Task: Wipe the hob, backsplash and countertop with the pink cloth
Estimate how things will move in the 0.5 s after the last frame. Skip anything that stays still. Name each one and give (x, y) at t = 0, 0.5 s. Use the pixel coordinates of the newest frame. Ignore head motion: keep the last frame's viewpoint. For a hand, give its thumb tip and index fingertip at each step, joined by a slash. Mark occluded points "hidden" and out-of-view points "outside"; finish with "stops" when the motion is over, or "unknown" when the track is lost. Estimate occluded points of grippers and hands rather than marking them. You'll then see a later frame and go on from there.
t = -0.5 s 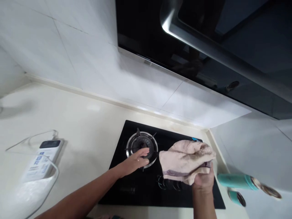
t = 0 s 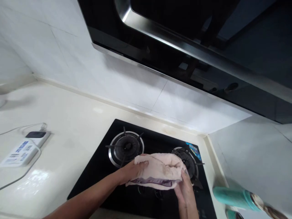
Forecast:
pink cloth: (157, 171) (161, 162)
left hand: (147, 162)/(151, 158) (149, 154)/(155, 158)
right hand: (182, 168)/(176, 164) (174, 169)/(176, 166)

